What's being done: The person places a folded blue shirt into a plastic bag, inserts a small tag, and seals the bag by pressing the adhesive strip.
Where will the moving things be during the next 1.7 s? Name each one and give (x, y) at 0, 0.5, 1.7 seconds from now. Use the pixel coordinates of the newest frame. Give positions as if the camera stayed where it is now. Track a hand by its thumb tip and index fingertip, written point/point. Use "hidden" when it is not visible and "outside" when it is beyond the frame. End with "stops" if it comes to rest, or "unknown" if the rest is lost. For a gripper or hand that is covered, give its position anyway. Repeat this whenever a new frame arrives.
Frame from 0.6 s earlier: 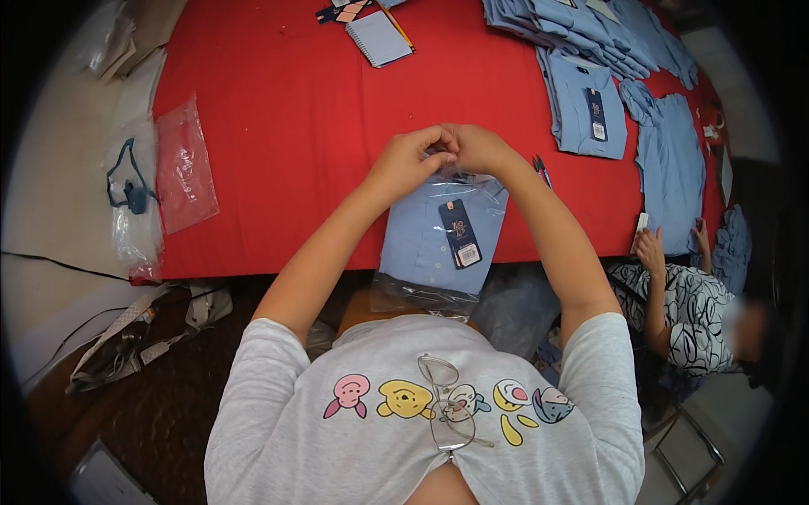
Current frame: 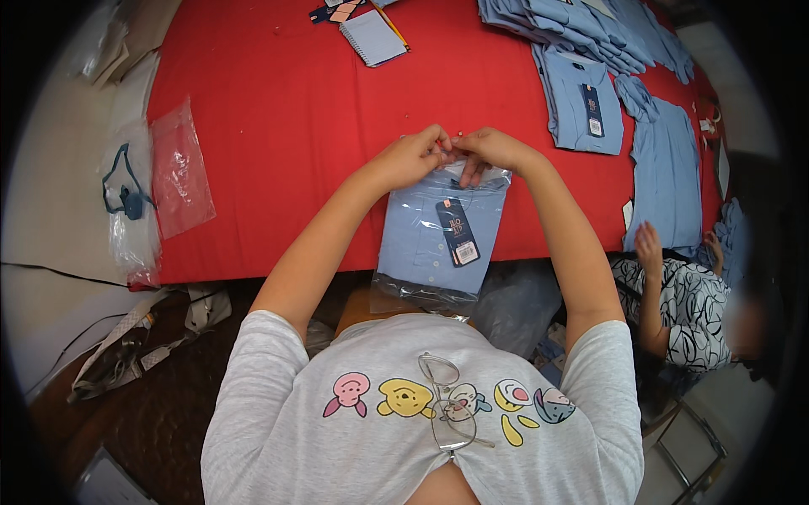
left hand: (444, 157)/(443, 150) (454, 180)/(444, 171) (453, 168)/(439, 177)
right hand: (450, 139)/(453, 163) (476, 171)/(487, 170) (455, 167)/(462, 178)

